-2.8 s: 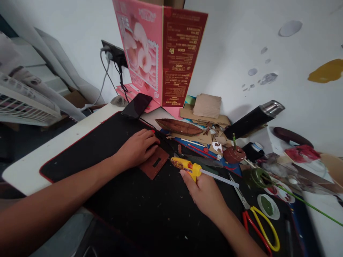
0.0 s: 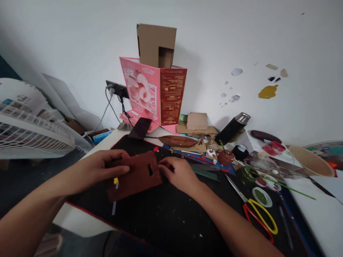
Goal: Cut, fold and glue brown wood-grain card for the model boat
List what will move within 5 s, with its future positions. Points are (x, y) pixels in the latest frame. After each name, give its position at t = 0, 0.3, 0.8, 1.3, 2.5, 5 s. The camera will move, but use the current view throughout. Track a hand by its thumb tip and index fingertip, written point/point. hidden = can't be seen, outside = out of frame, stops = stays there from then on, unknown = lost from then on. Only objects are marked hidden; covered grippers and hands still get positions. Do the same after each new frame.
brown wood-grain card with slots: (134, 176) (148, 193) (179, 179) (195, 162) (183, 131) (181, 136)
brown model boat hull: (178, 141) (178, 141) (178, 141) hidden (174, 143) (174, 148)
left hand: (130, 169)/(131, 168) (153, 184)/(152, 173) (186, 172)/(190, 154) (192, 173)/(188, 172) (176, 133)/(173, 135) (174, 146)/(178, 141)
right hand: (160, 166)/(158, 166) (182, 171)/(179, 169) (188, 182)/(193, 187) (210, 166)/(206, 171) (191, 138)/(191, 141) (190, 142)/(191, 146)

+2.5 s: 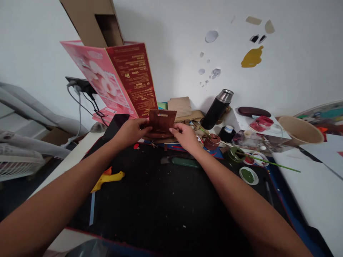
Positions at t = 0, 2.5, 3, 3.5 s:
brown wood-grain card with slots: (161, 123) (162, 128) (162, 130) (161, 132)
left hand: (151, 127)/(150, 129) (155, 141)/(159, 133) stops
right hand: (170, 129)/(171, 132) (171, 133)/(173, 138) (170, 135)/(172, 138) (168, 140)/(169, 139)

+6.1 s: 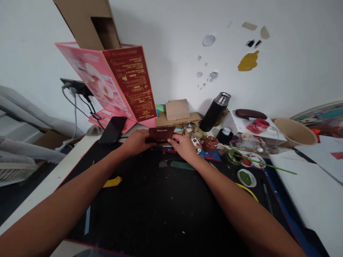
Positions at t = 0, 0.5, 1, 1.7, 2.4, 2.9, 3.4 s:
brown wood-grain card with slots: (161, 134) (161, 135) (162, 139) (161, 136) (159, 129) (158, 128) (154, 118)
brown model boat hull: (161, 143) (162, 138) (163, 134) (162, 138) (161, 143) (161, 142) (166, 135)
right hand: (169, 139)/(171, 145) (168, 142)/(169, 142) (168, 142)/(169, 142) (167, 142)/(168, 142) (169, 136)/(168, 134) (169, 136)/(169, 133) (174, 139)/(174, 137)

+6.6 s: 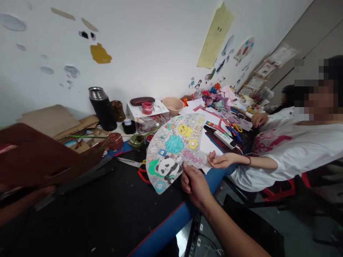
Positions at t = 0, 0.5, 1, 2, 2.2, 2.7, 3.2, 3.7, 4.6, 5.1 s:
paper fan with panda drawing: (174, 148) (97, 170) (48, 171) (32, 173) (33, 172) (27, 174) outside outside outside outside
right hand: (185, 161)/(187, 177) (128, 178)/(135, 198) (96, 179)/(110, 196) (91, 176)/(106, 192) (92, 176)/(106, 192) (91, 176)/(105, 193) (116, 189)/(90, 203) (130, 172)/(96, 192) (123, 173)/(122, 186) (131, 164)/(134, 185)

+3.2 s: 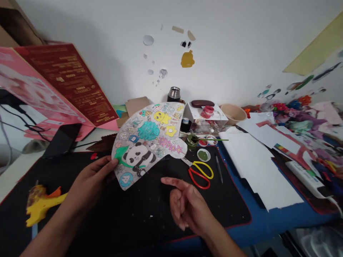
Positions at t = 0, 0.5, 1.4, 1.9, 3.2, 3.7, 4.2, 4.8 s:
left hand: (124, 160)/(122, 160) (121, 162)/(116, 156) (124, 161)/(117, 157) (121, 159)/(120, 160) (123, 158)/(122, 160) stops
right hand: (188, 181)/(163, 180) (199, 171)/(169, 174) (189, 168)/(184, 178) (195, 162)/(193, 183) (203, 170)/(174, 170) (200, 167)/(171, 169) (195, 168)/(171, 170) (194, 169)/(170, 172)

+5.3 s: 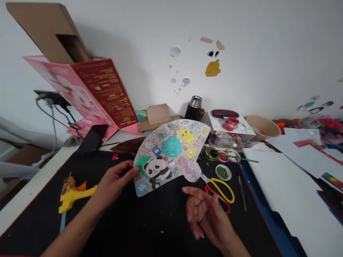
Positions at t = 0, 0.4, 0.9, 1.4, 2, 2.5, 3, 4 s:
paper fan with panda drawing: (171, 153) (172, 155) (175, 159) (176, 160) (177, 161) (176, 157) stops
left hand: (141, 167)/(140, 170) (141, 170)/(141, 173) (145, 173)/(144, 177) (145, 174)/(145, 177) (147, 174)/(146, 176) (141, 170)/(141, 173) stops
right hand: (212, 191)/(184, 189) (204, 189)/(175, 183) (204, 189)/(175, 183) (204, 188)/(176, 183) (203, 193)/(172, 186) (189, 206)/(161, 201) (186, 205)/(161, 201) (186, 199)/(162, 198)

